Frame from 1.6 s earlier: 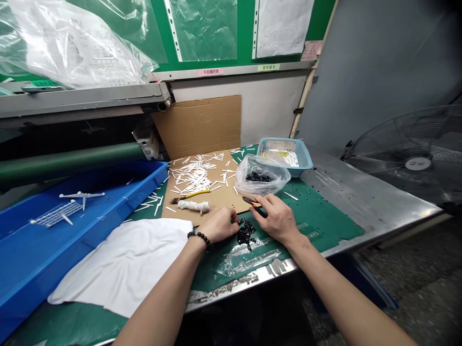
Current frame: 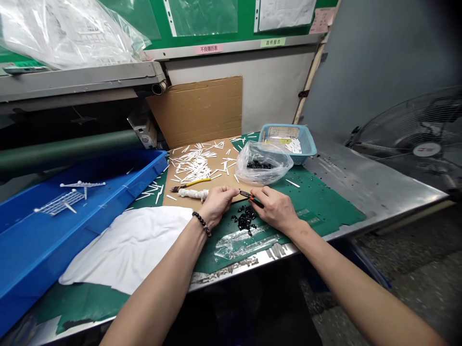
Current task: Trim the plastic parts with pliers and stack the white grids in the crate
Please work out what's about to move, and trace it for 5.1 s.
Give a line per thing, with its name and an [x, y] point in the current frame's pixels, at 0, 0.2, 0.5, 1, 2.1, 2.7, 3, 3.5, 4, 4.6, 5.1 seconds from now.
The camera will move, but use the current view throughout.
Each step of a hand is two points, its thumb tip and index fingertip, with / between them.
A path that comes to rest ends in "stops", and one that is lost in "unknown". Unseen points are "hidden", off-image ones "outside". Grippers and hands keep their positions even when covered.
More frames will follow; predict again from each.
small black plastic part: hidden hidden hidden hidden [237, 189] [237, 192] [237, 191] [229, 183] hidden hidden hidden
small black plastic part: hidden hidden hidden hidden hidden hidden hidden hidden [234, 218] [234, 191] [237, 192]
left hand: [241, 193]/[231, 198] [232, 189]/[228, 192] [234, 195]/[234, 195] [238, 210]/[238, 213] [237, 190]/[229, 196] [237, 194]/[229, 198] [238, 192]/[231, 197] [230, 182]/[227, 190] [232, 217]/[235, 218] [236, 192]/[233, 195] [239, 193]/[236, 196]

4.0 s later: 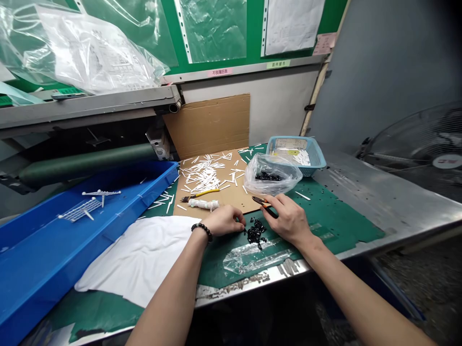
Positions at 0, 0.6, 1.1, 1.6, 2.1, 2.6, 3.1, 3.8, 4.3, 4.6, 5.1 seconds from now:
small black plastic part: [245, 230] [244, 202] [248, 204] [249, 207] [246, 204] [248, 205] [248, 205] [245, 203] hidden hidden hidden
left hand: [243, 229]/[246, 229] [247, 204]/[244, 207] [250, 204]/[246, 208] [251, 208]/[247, 211] [249, 206]/[246, 208] [251, 207]/[248, 210] [250, 206]/[248, 210] [244, 205]/[243, 206] [250, 231]/[245, 231] [250, 234]/[246, 234] [245, 227]/[246, 228]
right hand: [265, 208]/[264, 200] [261, 211]/[260, 203] [262, 212]/[260, 203] [262, 215]/[262, 211] [262, 213]/[261, 204] [263, 214]/[261, 203] [263, 212]/[263, 208] [264, 211]/[263, 205] [277, 204]/[270, 194] [277, 204]/[271, 199] [276, 204]/[270, 202]

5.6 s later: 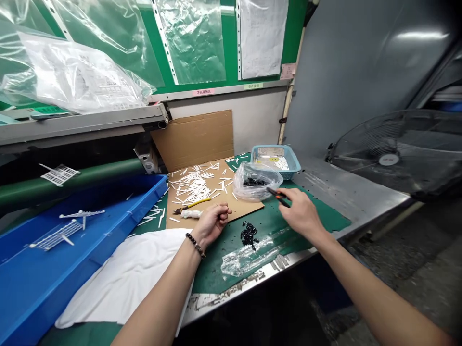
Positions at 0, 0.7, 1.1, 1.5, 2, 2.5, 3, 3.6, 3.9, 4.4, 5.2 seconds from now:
orange and black cutting pliers: [279, 196] [250, 219] [248, 217] [248, 219] [248, 223] [247, 219] [247, 220] [281, 195] [283, 198] [256, 214] [253, 217]
left hand: [228, 208]/[226, 207] [233, 218]/[232, 221] [238, 218]/[235, 224] [239, 220]/[234, 227] [239, 223]/[234, 229] [237, 222]/[234, 229] [235, 222]/[233, 224] [245, 224]/[249, 223] [243, 224]/[240, 226] [247, 210]/[239, 216] [249, 215]/[240, 220]
right hand: [283, 208]/[274, 199] [259, 220]/[249, 209] [257, 222]/[249, 212] [256, 222]/[247, 213] [255, 224]/[251, 221] [255, 224]/[248, 215] [254, 220]/[249, 215] [279, 197]/[275, 193] [278, 199]/[275, 193] [257, 218]/[255, 210] [255, 222]/[254, 217]

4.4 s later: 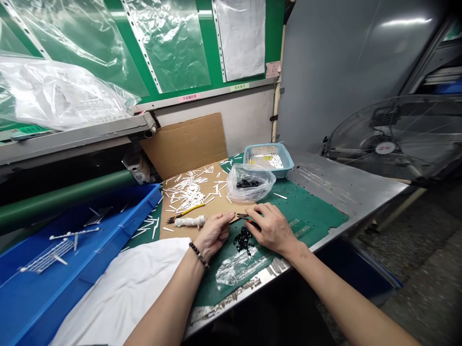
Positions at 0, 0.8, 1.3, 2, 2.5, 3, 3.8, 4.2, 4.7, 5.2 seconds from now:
orange and black cutting pliers: [248, 217] [245, 221] [244, 220] [276, 200] [270, 203] [246, 220] [243, 228] [242, 227] [242, 228] [251, 221]
left hand: [236, 215]/[230, 221] [239, 220]/[231, 225] [236, 219]/[230, 225] [225, 222]/[226, 220] [234, 243]/[232, 245] [228, 221]/[219, 229] [231, 224]/[222, 232] [232, 223]/[222, 231] [232, 224]/[224, 232] [229, 222]/[226, 225]
right hand: [248, 222]/[246, 213] [247, 226]/[247, 220] [247, 225]/[246, 214] [268, 205]/[269, 194] [265, 206]/[265, 197] [250, 229]/[246, 215] [248, 234]/[242, 219] [248, 232]/[243, 218] [246, 233]/[241, 220] [250, 226]/[250, 217]

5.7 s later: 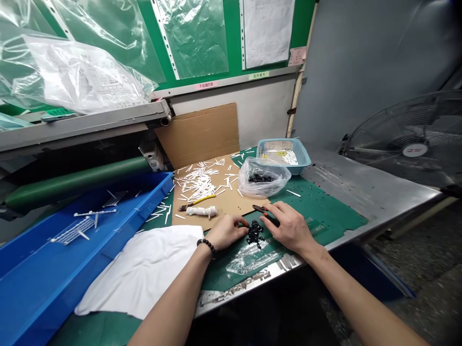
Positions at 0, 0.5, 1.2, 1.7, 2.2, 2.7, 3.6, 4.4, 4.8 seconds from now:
orange and black cutting pliers: [265, 212] [259, 214] [256, 219] [256, 224] [256, 220] [256, 222] [257, 221] [264, 215] [264, 214]
left hand: [247, 230]/[249, 230] [237, 217]/[237, 214] [248, 217]/[245, 216] [248, 222]/[245, 223] [245, 218]/[243, 216] [247, 218]/[245, 218] [250, 220]/[247, 220] [249, 228]/[254, 229] [252, 231]/[253, 233]
right hand: [263, 217]/[262, 208] [261, 221]/[259, 211] [259, 225]/[257, 213] [258, 229]/[259, 224] [258, 228]/[257, 216] [258, 228]/[258, 216] [260, 226]/[261, 222] [263, 218]/[261, 211] [263, 218]/[262, 212]

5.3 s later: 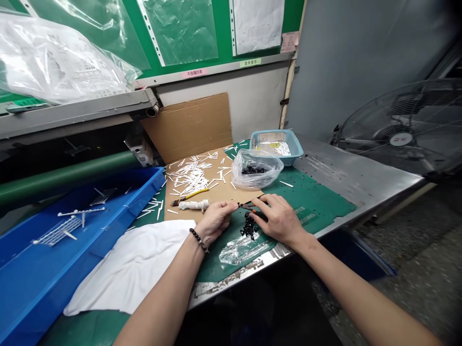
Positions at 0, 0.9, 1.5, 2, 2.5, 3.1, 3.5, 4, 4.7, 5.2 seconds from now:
left hand: [240, 206]/[236, 210] [242, 209]/[233, 213] [241, 208]/[234, 211] [240, 207]/[234, 211] [242, 224]/[242, 226] [236, 233]/[239, 233] [231, 228]/[234, 230] [236, 223]/[236, 225] [241, 204]/[235, 211] [244, 208]/[235, 215]

